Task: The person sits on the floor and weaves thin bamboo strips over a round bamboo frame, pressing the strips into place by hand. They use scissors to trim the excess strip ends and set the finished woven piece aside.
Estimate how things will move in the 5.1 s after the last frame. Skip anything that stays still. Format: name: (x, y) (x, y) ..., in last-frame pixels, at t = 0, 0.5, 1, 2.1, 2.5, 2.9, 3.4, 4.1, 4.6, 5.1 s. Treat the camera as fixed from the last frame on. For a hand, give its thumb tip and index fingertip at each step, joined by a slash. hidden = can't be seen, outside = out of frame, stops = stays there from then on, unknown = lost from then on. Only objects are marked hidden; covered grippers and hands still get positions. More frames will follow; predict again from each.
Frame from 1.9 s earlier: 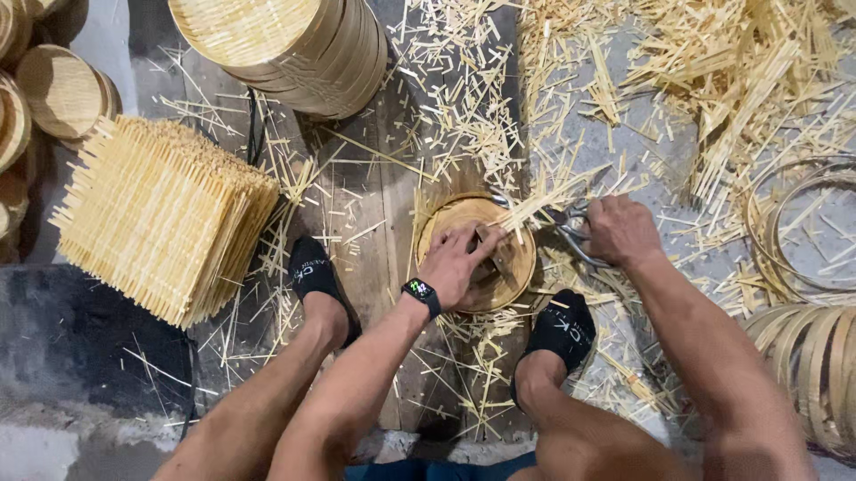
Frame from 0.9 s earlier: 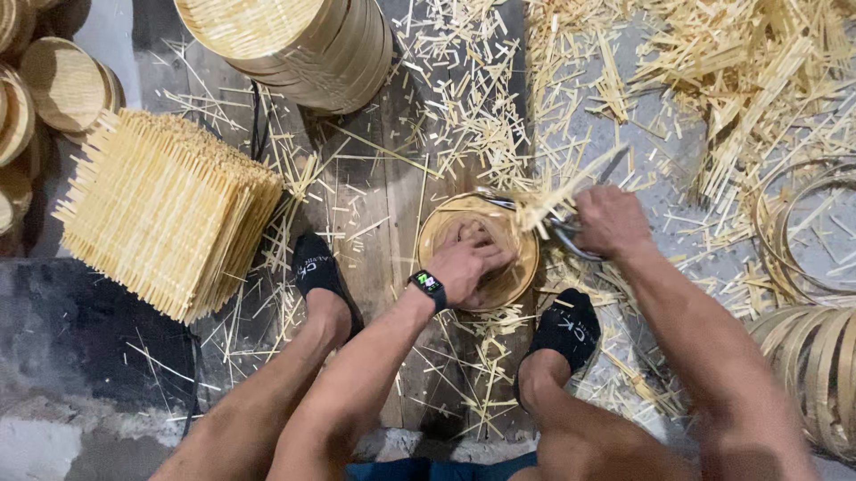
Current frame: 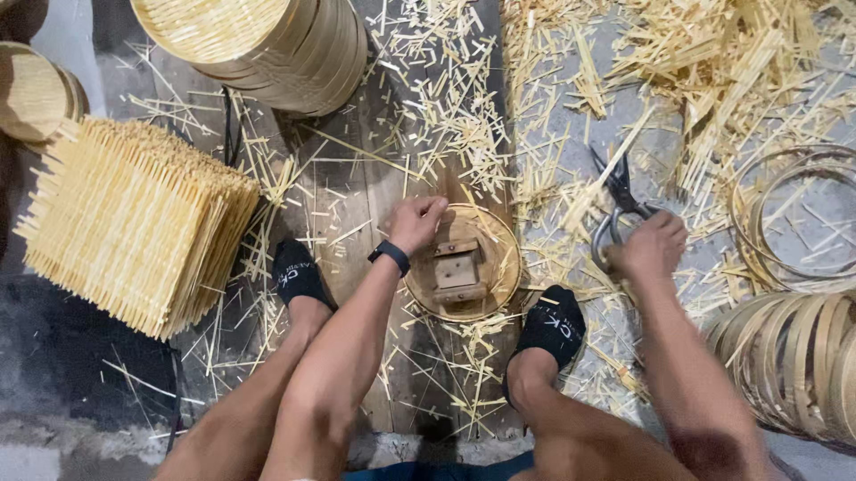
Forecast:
round wooden mold with handle: (460, 263) (475, 270) (471, 267) (476, 255) (594, 241) (582, 243) (571, 246) (513, 242) (466, 218) (466, 218)
round woven bamboo tray: (461, 263) (476, 270) (472, 267) (449, 247) (427, 234) (456, 189) outside outside stops
woven bamboo mat: (110, 227) (110, 227) (110, 227) (110, 227) (110, 227) (110, 227) (110, 227) (110, 227) (110, 227) (73, 203)
left hand: (450, 201)/(447, 199) (480, 201)/(469, 194) (424, 248)/(423, 244) (410, 230)/(415, 234) (383, 216)/(366, 209) (439, 251)/(458, 237) (222, 39)/(241, 21) (440, 190)/(441, 191) (234, 208)/(196, 189) (117, 208)/(124, 224)
right hand: (604, 243)/(663, 208) (520, 243)/(527, 249) (517, 267)/(518, 269) (490, 273)/(516, 222) (634, 258)/(617, 224) (620, 257)/(602, 225) (607, 258)/(592, 233) (562, 223)/(529, 208) (537, 234)/(522, 241) (558, 241)/(542, 244)

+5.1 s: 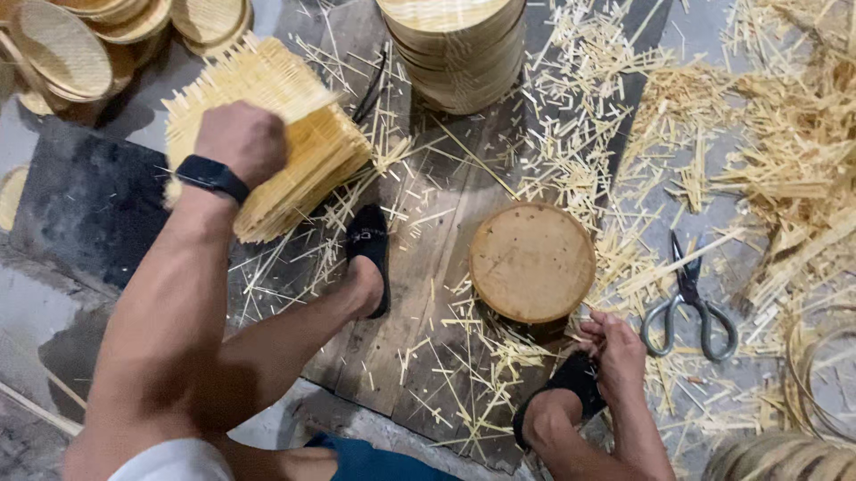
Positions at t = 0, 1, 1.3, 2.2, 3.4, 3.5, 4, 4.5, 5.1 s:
woven bamboo mat: (251, 114) (526, 276) (533, 276) stops
thin bamboo hoop: hidden hidden outside (636, 367) (549, 314) (553, 313) (552, 306) (532, 272) (529, 272)
left hand: (273, 131)/(270, 146) (453, 263)/(447, 258) (443, 248)/(425, 226) (575, 288)/(600, 292) (488, 199)/(477, 234) (489, 210)/(471, 242) (489, 219)/(490, 245) (479, 245)/(474, 233) (470, 247)/(469, 235)
right hand: (611, 317)/(592, 314) (576, 300)/(590, 291) (782, 393)/(825, 392) (720, 386)/(780, 348) (711, 264)/(666, 278) (708, 266)/(660, 278) (694, 264)/(662, 284) (599, 282)/(610, 272) (595, 287)/(602, 279)

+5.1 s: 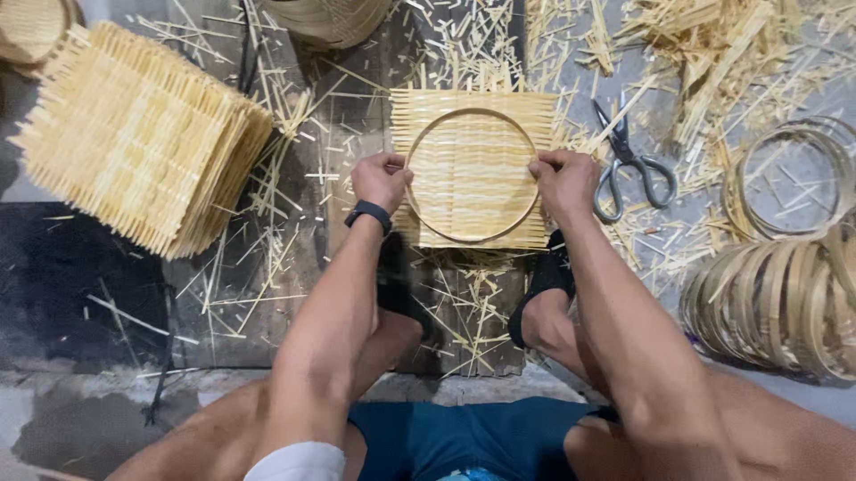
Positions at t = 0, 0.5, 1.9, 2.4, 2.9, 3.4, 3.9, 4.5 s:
large metal scissors: (623, 155) (623, 155) (623, 155) (623, 155) (620, 153) (614, 207) (546, 178) (548, 172)
round wooden mold with handle: hidden hidden hidden (465, 189) (469, 184) (482, 174) (478, 185) (479, 190)
woven bamboo mat: (472, 168) (472, 168) (460, 199) (474, 183) (475, 182) (486, 167) (481, 180) (483, 185)
thin bamboo hoop: (472, 175) (468, 184) (453, 205) (465, 186) (469, 184) (482, 174) (478, 185) (479, 190)
left hand: (409, 171)/(404, 159) (405, 180)/(402, 173) (446, 127)/(444, 132) (469, 155)/(454, 131) (453, 259)/(445, 210) (498, 210)/(468, 136) (510, 207)/(476, 153) (506, 223)/(497, 156)
right hand: (536, 166)/(541, 157) (527, 170)/(534, 164) (471, 120)/(471, 131) (593, 113)/(600, 133) (611, 202)/(651, 171) (591, 238)/(611, 238) (563, 196)/(588, 191) (568, 185)/(583, 162)

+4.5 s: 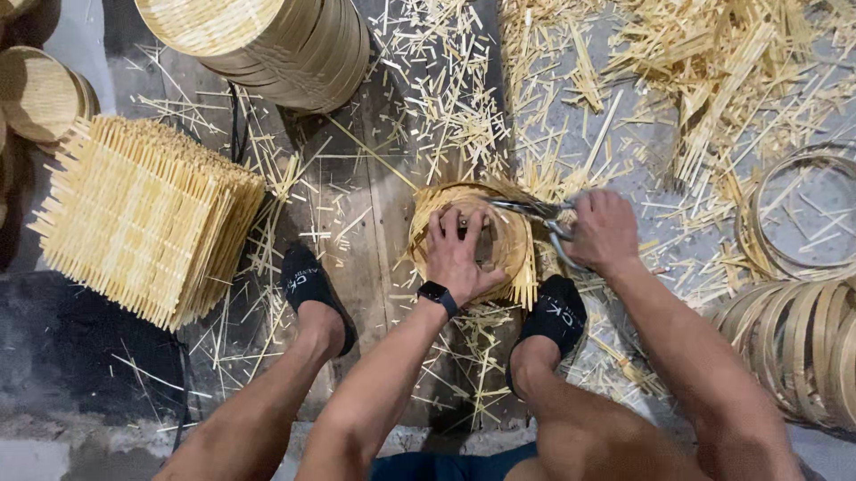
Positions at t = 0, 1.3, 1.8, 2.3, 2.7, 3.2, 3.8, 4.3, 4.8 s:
large metal scissors: (546, 211) (543, 210) (539, 208) (539, 211) (522, 205) (523, 199) (541, 199) (591, 165) (613, 177)
left hand: (499, 274)/(484, 209) (503, 272)/(487, 216) (505, 255)/(458, 208) (508, 278)/(493, 215) (484, 290)/(506, 230) (506, 256)/(466, 214) (492, 280)/(487, 230) (491, 284)/(486, 233) (473, 198)/(464, 192)
right hand: (566, 228)/(580, 203) (574, 220)/(590, 220) (558, 229)/(577, 198) (560, 221)/(594, 226) (549, 224)/(574, 200) (559, 211)/(575, 197) (552, 221)/(577, 196) (582, 198)/(615, 193) (512, 238)/(517, 233)

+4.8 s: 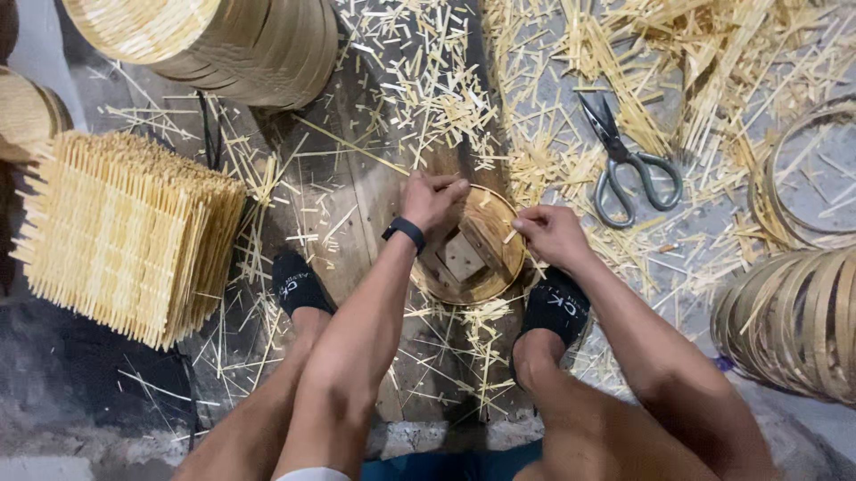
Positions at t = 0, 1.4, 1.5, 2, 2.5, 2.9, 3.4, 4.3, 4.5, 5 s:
round wooden mold with handle: (467, 247) (468, 220) (469, 218) (461, 239) (455, 242) (456, 252) (596, 216) (575, 224) (567, 225) (499, 199)
woven bamboo mat: (467, 247) (465, 222) (466, 221) (446, 242) (448, 242) (444, 247) (422, 223) outside outside outside
thin bamboo hoop: (467, 247) (465, 222) (466, 221) (446, 242) (448, 242) (444, 247) (422, 223) outside outside outside
left hand: (465, 182)/(455, 176) (450, 269)/(458, 261) (454, 270)/(461, 264) (401, 228)/(402, 206) (382, 216)/(409, 220) (392, 212)/(404, 227) (485, 253)/(480, 225) (186, 21)/(201, 9) (187, 29)/outside (416, 171)/(423, 185)
right hand: (508, 222)/(514, 215) (512, 257)/(505, 260) (510, 255)/(503, 258) (469, 303)/(465, 193) (437, 287)/(442, 203) (455, 285)/(456, 219) (630, 229)/(628, 185) (599, 237)/(609, 193) (586, 238)/(595, 191) (546, 196)/(518, 176)

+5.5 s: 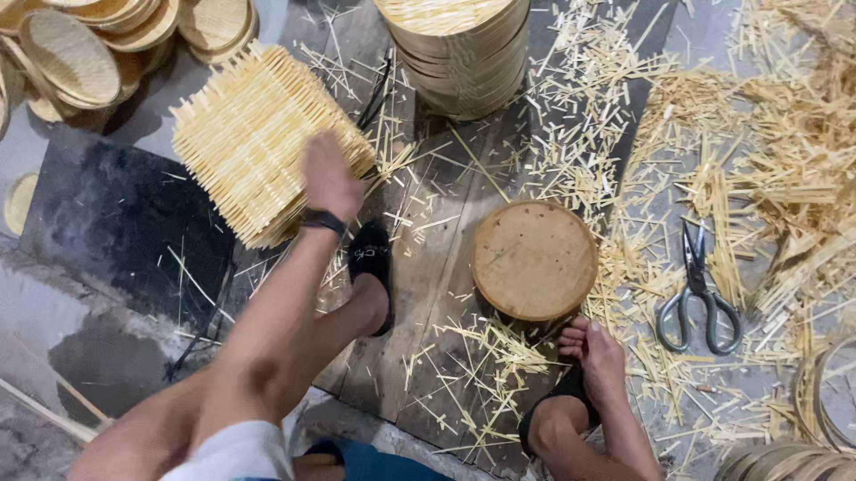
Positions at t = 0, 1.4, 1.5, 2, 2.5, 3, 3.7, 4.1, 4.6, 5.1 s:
woven bamboo mat: (261, 140) (528, 273) (522, 275) (541, 276) stops
thin bamboo hoop: hidden hidden hidden outside (742, 357) (661, 437) (546, 292) (544, 257) (518, 342) (542, 312)
left hand: (356, 176)/(333, 133) (464, 253)/(451, 235) (454, 258)/(441, 237) (432, 234)/(397, 204) (613, 249)/(623, 224) (581, 292)/(590, 325) (511, 214)/(521, 231) (441, 199)/(470, 221) (515, 290)/(530, 254) (465, 230)/(462, 264)
right hand: (594, 320)/(572, 319) (575, 305)/(583, 298) (591, 306)/(602, 300) (788, 391)/(792, 386) outside (678, 365)/(705, 340) (574, 334)/(601, 327) (584, 299)/(620, 278) (558, 315)/(608, 288) (661, 270)/(634, 271)

